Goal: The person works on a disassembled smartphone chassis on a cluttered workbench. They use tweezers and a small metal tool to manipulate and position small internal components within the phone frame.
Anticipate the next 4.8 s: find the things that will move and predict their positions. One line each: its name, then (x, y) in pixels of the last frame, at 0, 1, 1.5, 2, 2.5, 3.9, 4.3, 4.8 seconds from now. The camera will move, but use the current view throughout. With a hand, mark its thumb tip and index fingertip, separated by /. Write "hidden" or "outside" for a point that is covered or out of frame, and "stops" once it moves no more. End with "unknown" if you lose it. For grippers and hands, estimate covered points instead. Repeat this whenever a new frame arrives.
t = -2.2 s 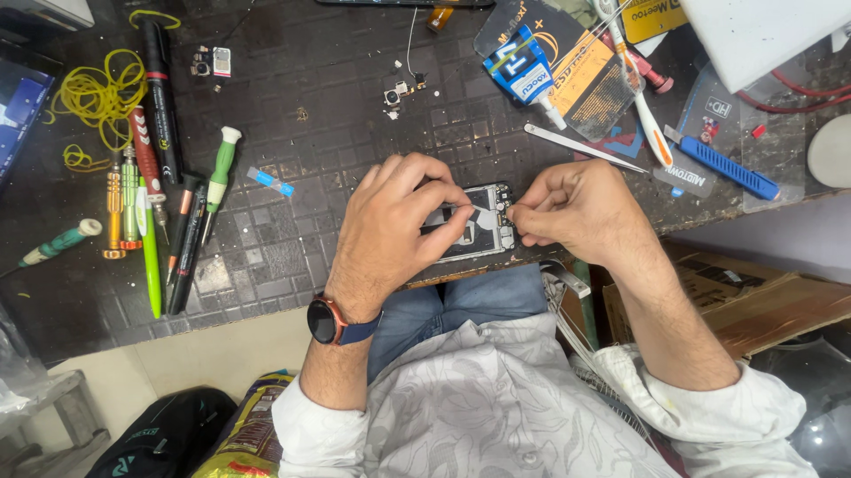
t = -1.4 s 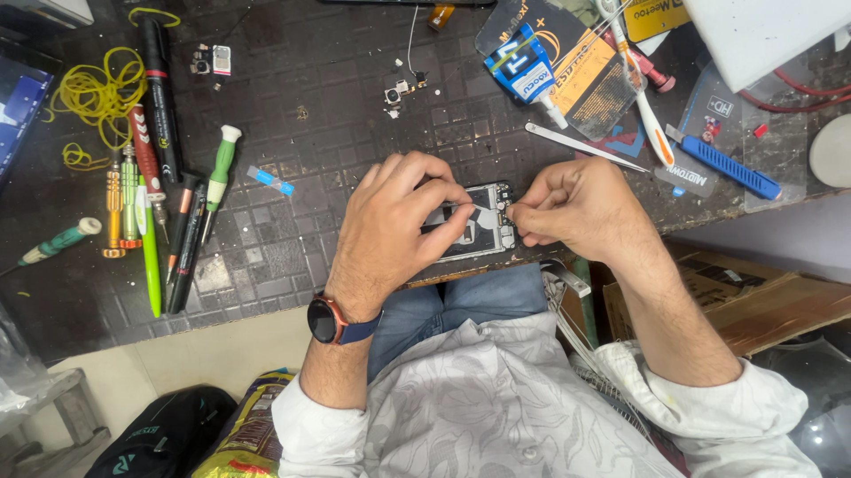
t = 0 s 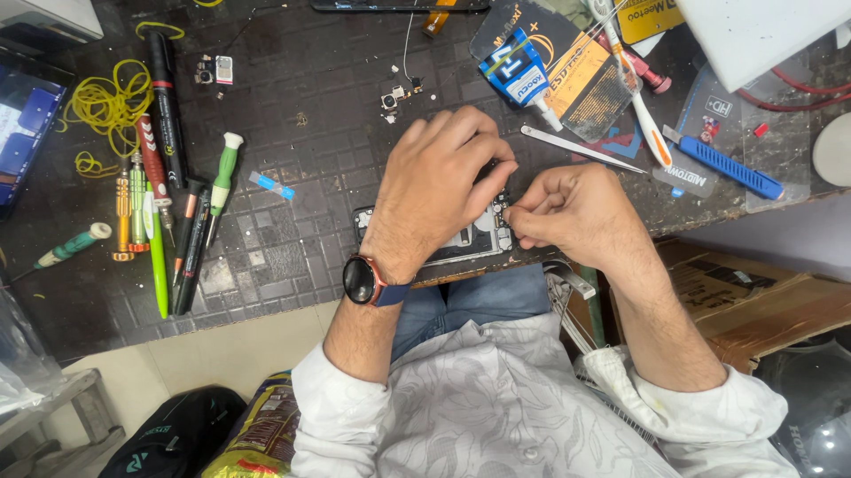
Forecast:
left hand: (509, 169)/(498, 160) (487, 184)/(475, 175) (468, 194)/(458, 186) (462, 194)/(454, 188) (454, 201)/(444, 192) (475, 209)/(477, 191) stops
right hand: (513, 217)/(521, 221) (506, 206)/(520, 214) (499, 234)/(512, 212) (499, 232)/(498, 211) (502, 236)/(493, 209) (504, 229)/(499, 208) (505, 237)/(490, 208) (503, 234)/(500, 208)

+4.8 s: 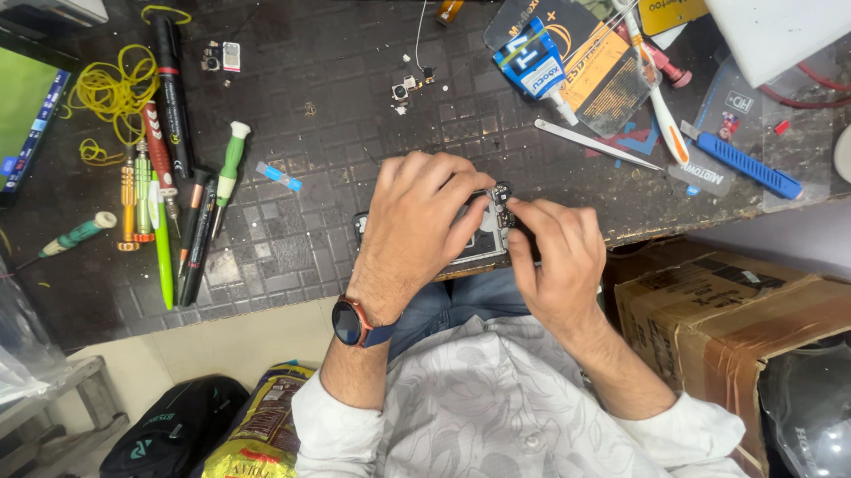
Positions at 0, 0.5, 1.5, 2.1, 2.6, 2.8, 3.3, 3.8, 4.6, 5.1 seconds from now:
left hand: (484, 204)/(486, 184) (483, 200)/(482, 177) (488, 192)/(485, 180) (484, 192)/(483, 180) (476, 200)/(476, 186) (475, 200)/(477, 186) (470, 200)/(471, 178) (468, 199)/(466, 187) (465, 207)/(472, 189) (467, 209)/(472, 193)
right hand: (512, 229)/(511, 203) (511, 228)/(517, 198) (515, 234)/(496, 205) (514, 234)/(495, 199) (513, 234)/(496, 193) (513, 232)/(494, 191) (511, 232)/(494, 188) stops

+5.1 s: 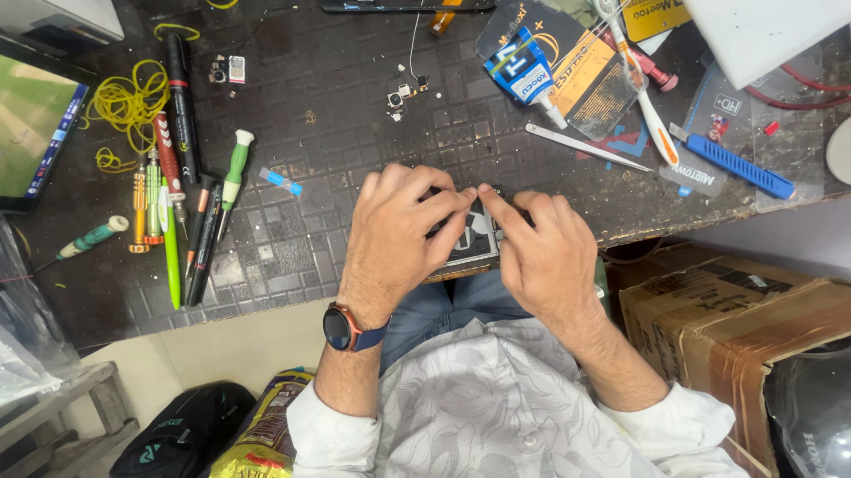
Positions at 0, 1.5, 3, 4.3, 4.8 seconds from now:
metal tweezers: (586, 147) (591, 160) (569, 175) (565, 182) (570, 172)
right hand: (512, 231)/(486, 188) (538, 169)/(549, 154) (513, 189)/(519, 178) (508, 196)/(512, 187) (512, 188)/(516, 177)

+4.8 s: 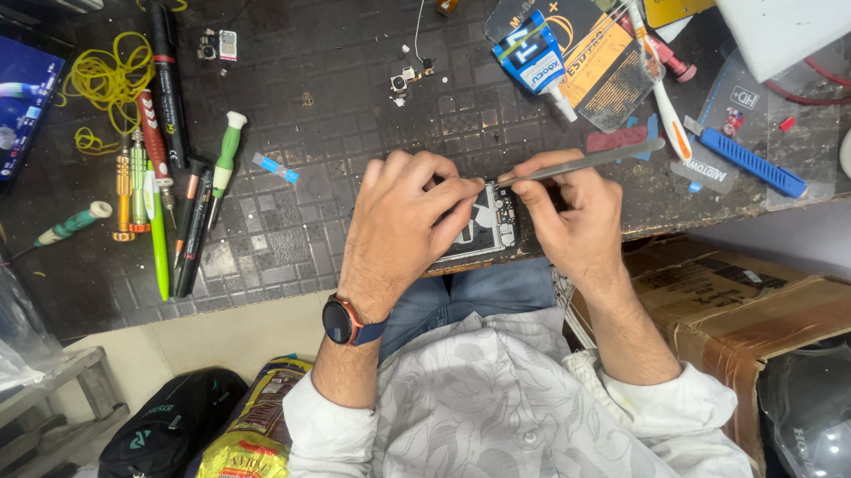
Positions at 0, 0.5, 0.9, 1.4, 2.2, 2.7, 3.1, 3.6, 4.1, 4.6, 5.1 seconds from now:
metal tweezers: (577, 163) (567, 163) (567, 163) (566, 165) (561, 158) (553, 154) (555, 156) (552, 162) (552, 163) (552, 163) (543, 164)
left hand: (471, 203)/(476, 186) (472, 206)/(480, 189) (471, 205)/(481, 189) (471, 205)/(479, 187) (471, 201)/(471, 183) (469, 202)/(466, 186) (470, 201)/(463, 189) (470, 200)/(463, 189) (465, 204)/(460, 173) (449, 203)/(446, 186) (451, 203)/(448, 186)
right hand: (517, 179)/(521, 168) (512, 177)/(519, 166) (511, 176)/(514, 167) (510, 177)/(514, 168) (504, 171)/(513, 160) (511, 165)/(509, 155) (511, 164)/(523, 152) (504, 169)/(519, 157) (504, 169)/(519, 159) (510, 166)/(526, 154) (497, 168)/(514, 158)

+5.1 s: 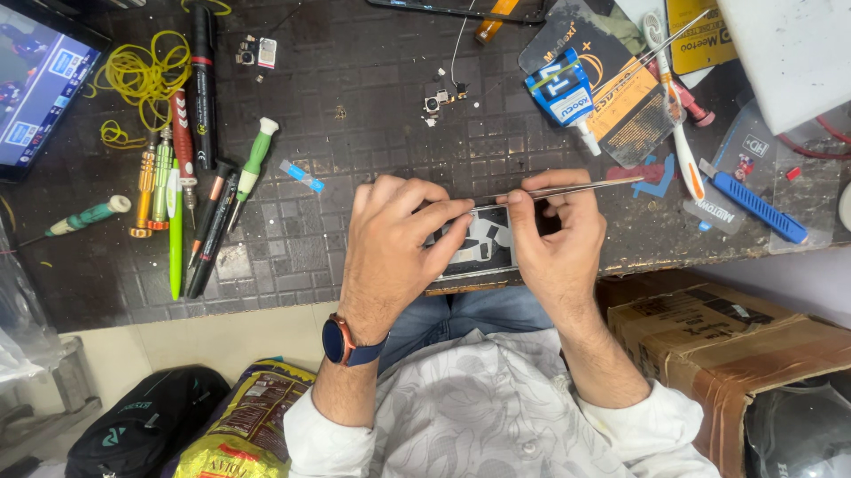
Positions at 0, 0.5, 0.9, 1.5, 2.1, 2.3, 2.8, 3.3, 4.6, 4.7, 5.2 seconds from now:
disassembled smartphone chassis: (445, 246) (446, 245) (447, 243) (446, 246) (447, 247) (447, 245) (446, 248) (453, 248) (471, 248) stops
left hand: (467, 222)/(466, 206) (468, 220)/(467, 203) (466, 220)/(467, 202) (467, 224)/(466, 206) (440, 229)/(446, 196) (455, 220)/(452, 213) (455, 222)/(451, 217) (465, 217)/(463, 217) (472, 230)/(468, 218) (472, 229)/(468, 217) (462, 233)/(454, 216)
right hand: (513, 191)/(530, 183) (512, 189)/(526, 182) (533, 182)/(532, 178) (518, 191)/(529, 185) (518, 189)/(527, 185) (516, 184)/(525, 181) (511, 191)/(520, 186) (523, 191)/(533, 184) (526, 198)/(539, 192) (524, 198)/(536, 193) (517, 198)/(530, 194)

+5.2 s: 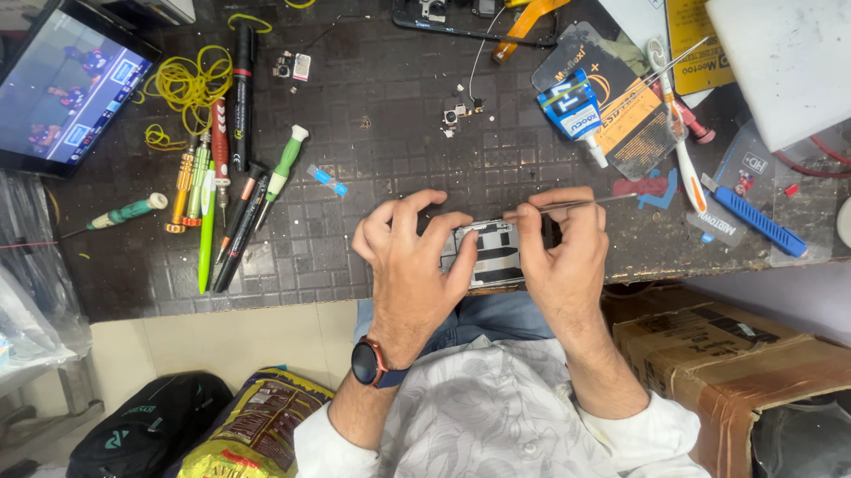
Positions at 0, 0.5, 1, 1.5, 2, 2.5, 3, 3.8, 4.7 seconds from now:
metal tweezers: (558, 206) (546, 213) (546, 213) (541, 216) (542, 225) (534, 222) (532, 220) (522, 225) (522, 219)
disassembled smartphone chassis: (475, 256) (471, 257) (467, 256) (464, 257) (462, 258) (460, 258) stops
left hand: (471, 240)/(464, 224) (472, 236)/(465, 224) (463, 237)/(459, 227) (461, 239)/(454, 229) (462, 238)/(456, 224) (459, 242)/(455, 227) (459, 244)/(454, 240) (460, 247)/(454, 245) (459, 245)/(457, 235)
right hand: (524, 209)/(536, 205) (512, 214)/(523, 207) (511, 212)/(523, 204) (504, 214)/(517, 207) (500, 216)/(513, 212) (491, 220)/(503, 214) (489, 220)/(501, 215) (478, 225)/(492, 218) (478, 222)/(493, 213)

